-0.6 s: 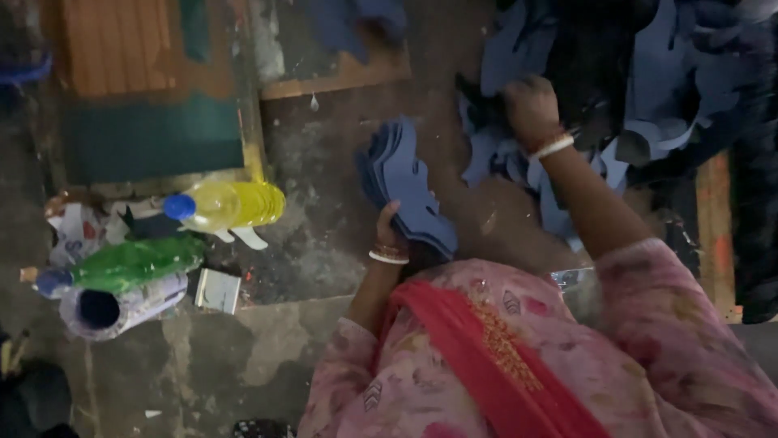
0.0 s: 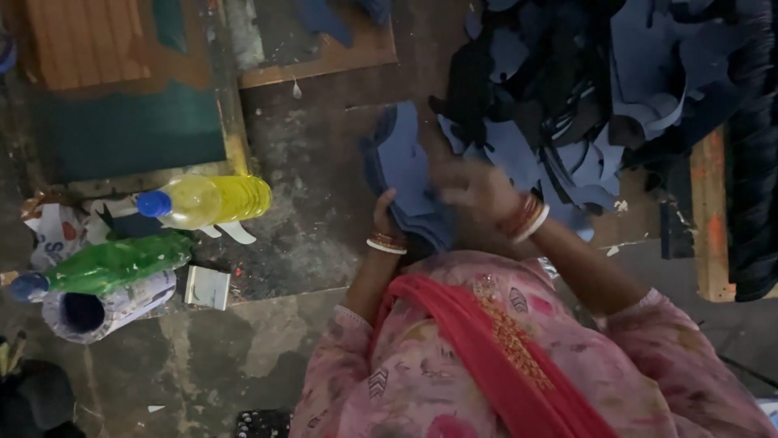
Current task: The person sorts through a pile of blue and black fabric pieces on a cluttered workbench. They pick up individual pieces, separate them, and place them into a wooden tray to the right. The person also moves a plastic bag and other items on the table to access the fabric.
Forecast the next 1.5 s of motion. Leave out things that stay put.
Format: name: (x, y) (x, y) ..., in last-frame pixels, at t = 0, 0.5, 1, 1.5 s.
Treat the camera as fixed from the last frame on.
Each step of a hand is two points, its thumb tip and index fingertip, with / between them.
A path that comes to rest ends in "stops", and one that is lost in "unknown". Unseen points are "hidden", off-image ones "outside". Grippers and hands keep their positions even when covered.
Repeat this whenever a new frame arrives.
stack of blue fabric pieces: (407, 180) (410, 183) (407, 174) (437, 192)
blue fabric cutout: (509, 151) (442, 89) (405, 162) hidden
blue fabric cutout: hidden hidden (502, 135) (448, 147)
left hand: (390, 193)/(404, 168) (390, 187)/(421, 165) (384, 186)/(413, 159) (428, 191)/(439, 179)
right hand: (454, 191)/(447, 164) (474, 106)/(469, 109) (506, 159)/(522, 131) (463, 174)/(450, 163)

